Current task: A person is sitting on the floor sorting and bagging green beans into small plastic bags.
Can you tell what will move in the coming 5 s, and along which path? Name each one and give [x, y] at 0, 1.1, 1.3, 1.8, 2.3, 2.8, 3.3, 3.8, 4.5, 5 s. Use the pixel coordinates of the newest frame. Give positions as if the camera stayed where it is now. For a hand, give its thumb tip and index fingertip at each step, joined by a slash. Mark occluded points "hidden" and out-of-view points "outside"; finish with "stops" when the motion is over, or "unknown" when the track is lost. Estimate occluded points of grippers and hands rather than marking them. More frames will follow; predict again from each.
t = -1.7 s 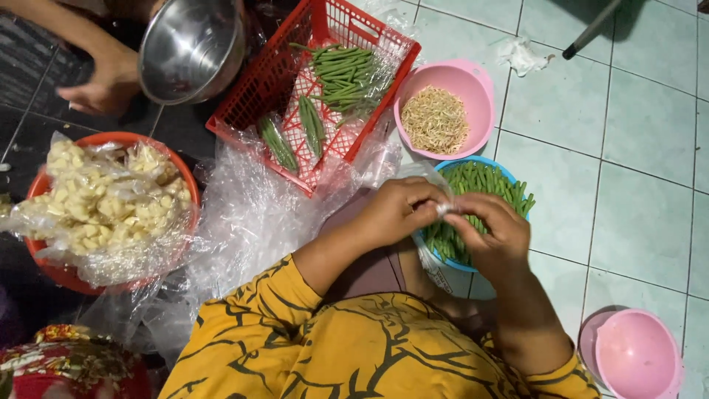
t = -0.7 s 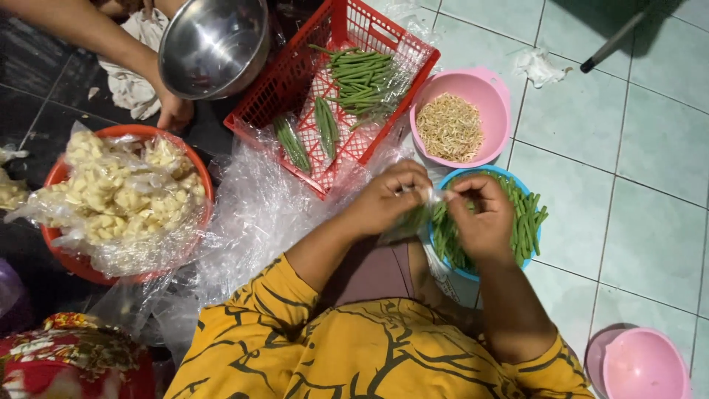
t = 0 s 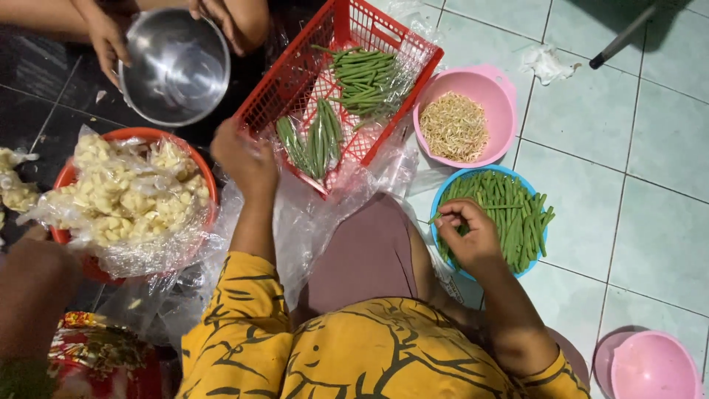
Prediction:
small clear plastic bag: hidden [420, 219] [426, 225] [438, 245] [463, 210] [443, 238] [432, 231] stops
handful of green beans: hidden hidden hidden hidden hidden hidden hidden [523, 210] [553, 208] [590, 218]
left hand: [263, 145]/[236, 120] [420, 221]/[408, 201] [454, 259]/[442, 236] [448, 255]/[447, 254] [433, 237]/[436, 234] [452, 277]/[453, 224] [417, 241]/[444, 203] [421, 245]/[447, 209] [426, 241]/[446, 209] [433, 243]/[447, 209]
right hand: [435, 222]/[439, 213] [435, 211]/[440, 208] [432, 227]/[439, 232] [463, 247]/[456, 244] [464, 244]/[459, 246] [441, 256]/[442, 243] [481, 228]/[532, 206] [494, 213]/[521, 211] [536, 204]/[546, 202] [575, 203]/[593, 205]

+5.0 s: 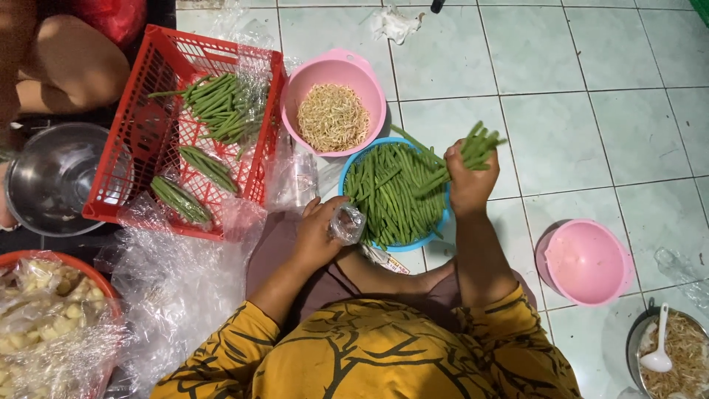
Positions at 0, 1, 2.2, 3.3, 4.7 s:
small clear plastic bag: [348, 224] [356, 188] [377, 212] [362, 241] [373, 239]
handful of green beans: [465, 157] [419, 183] [425, 183] [385, 238] hidden
left hand: [350, 236]/[348, 200] [375, 190]/[367, 178] [391, 235]/[387, 200] [389, 261]/[392, 224] [374, 245]/[373, 243]
right hand: [449, 150]/[463, 145] [399, 191]/[406, 180] [399, 179]/[410, 176] [355, 251]/[367, 234] [386, 224]/[384, 226]

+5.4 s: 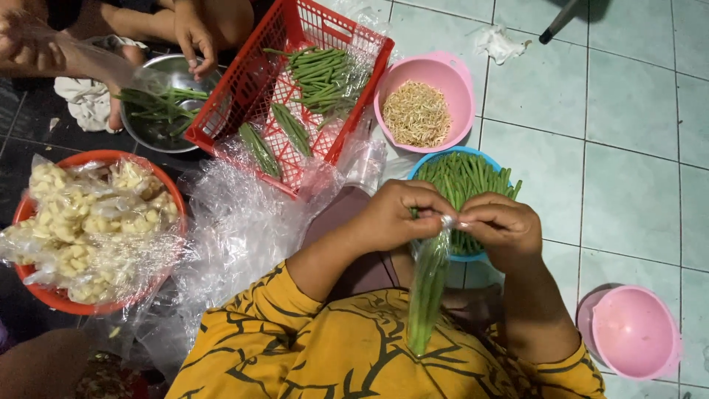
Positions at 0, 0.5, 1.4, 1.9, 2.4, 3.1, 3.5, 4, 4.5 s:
small clear plastic bag: [429, 283] [425, 245] [319, 126] [288, 155] stops
small clear plastic bag: hidden hidden hidden hidden [330, 182] [407, 225] [423, 199] [434, 192] [402, 226]
left hand: [441, 224]/[451, 216] [409, 198]/[415, 194] [310, 103]/[305, 98] [258, 163]/[236, 142] [337, 200]/[342, 197] [401, 231]/[401, 227] [400, 213]/[402, 218] [395, 207]/[398, 207] [397, 250]/[421, 193]
right hand: [461, 225]/[462, 220] [416, 213]/[429, 210] [442, 190]/[442, 185] [419, 213]/[418, 208] [398, 205]/[385, 200] [428, 215]/[434, 211] [424, 232]/[421, 231] [422, 232]/[412, 224] [405, 239]/[403, 232]

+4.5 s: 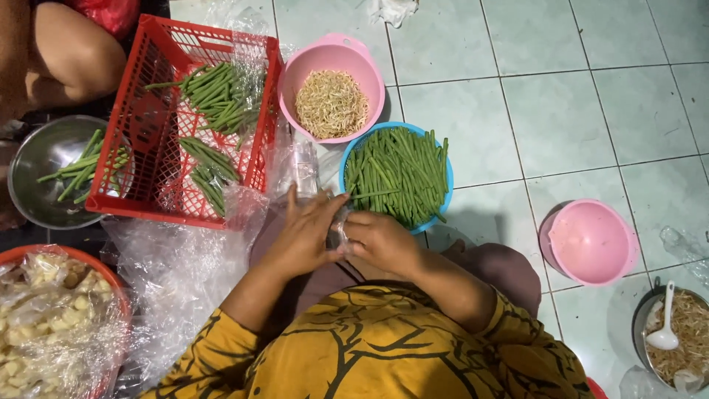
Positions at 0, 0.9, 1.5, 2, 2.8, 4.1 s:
small clear plastic bag: [340, 231] [346, 215] [344, 211] [346, 212] [346, 209] [336, 233]
handful of green beans: hidden hidden [406, 158] [422, 168] [441, 157] [378, 251]
left hand: [344, 254]/[347, 193] [343, 233]/[339, 184] [342, 230]/[337, 185] [341, 229]/[338, 186] [353, 225]/[345, 182] [362, 253]/[355, 224]
right hand: [346, 243]/[343, 237] [385, 180]/[407, 165] [387, 173]/[411, 159] [404, 169]/[418, 158] [420, 146]/[428, 133] [347, 259]/[349, 243]

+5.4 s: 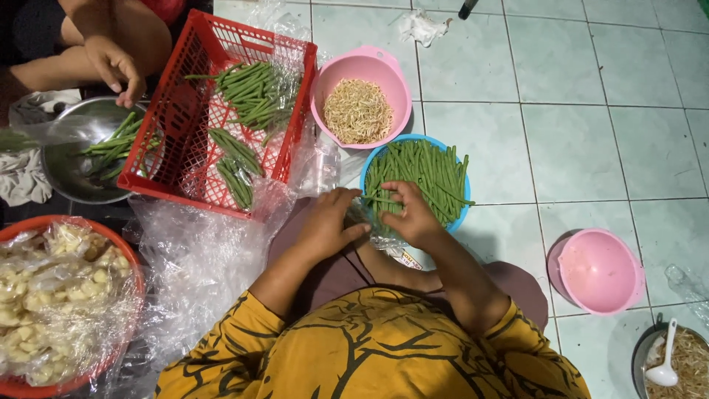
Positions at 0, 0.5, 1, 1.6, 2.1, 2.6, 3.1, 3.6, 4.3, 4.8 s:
small clear plastic bag: [360, 213] [362, 218] [386, 221] [464, 190] [451, 246] [379, 211] [370, 207] [360, 236] [244, 169] [243, 168]
left hand: [366, 230]/[360, 193] [373, 224]/[380, 206] [372, 221]/[363, 219] [380, 213]/[384, 203] [362, 254]/[371, 247] [360, 206]/[360, 168] [365, 208]/[369, 196] [353, 214]/[353, 204] [239, 168]/[243, 147] [254, 273]/[235, 278]
right hand: [381, 218]/[382, 187] [367, 216]/[360, 212] [399, 206]/[390, 205] [432, 223]/[419, 191] [406, 248]/[389, 236] [371, 202]/[380, 185] [368, 213]/[369, 209] [364, 208]/[358, 201] [376, 197]/[371, 191] [351, 231]/[345, 223]

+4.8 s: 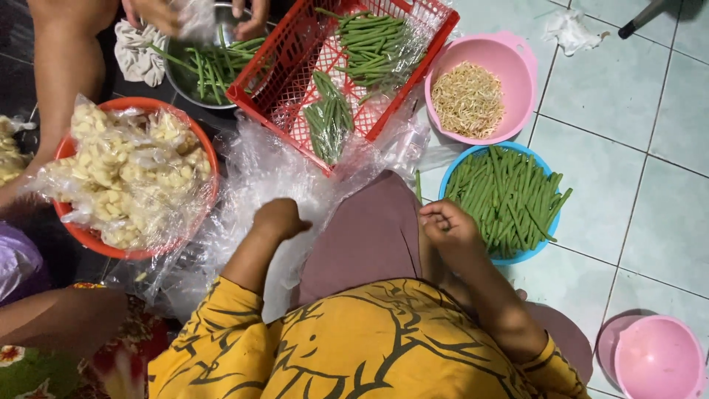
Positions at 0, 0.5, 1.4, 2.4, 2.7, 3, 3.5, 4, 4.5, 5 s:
small clear plastic bag: hidden hidden [508, 176] [444, 225] [430, 205] [454, 198] [442, 198] [437, 214] [432, 209] [438, 209]
empty clear plastic bag: hidden hidden [408, 215] [357, 213] stops
left hand: [310, 225]/[290, 222] [273, 194]/[240, 167] [398, 216]/[403, 213] [433, 225]/[434, 238] [431, 234]/[434, 232] [419, 210]/[423, 216] [426, 200]/[432, 202] [430, 237]/[464, 180] [427, 218]/[442, 181] [435, 217]/[447, 183]
right hand: [422, 221]/[420, 211] [393, 234]/[388, 222] [545, 185]/[550, 177] [432, 240]/[448, 211] [458, 227]/[452, 209] [454, 225]/[447, 231] [435, 223]/[428, 215] [448, 228]/[439, 217] [519, 185]/[544, 197] [511, 185]/[536, 194]

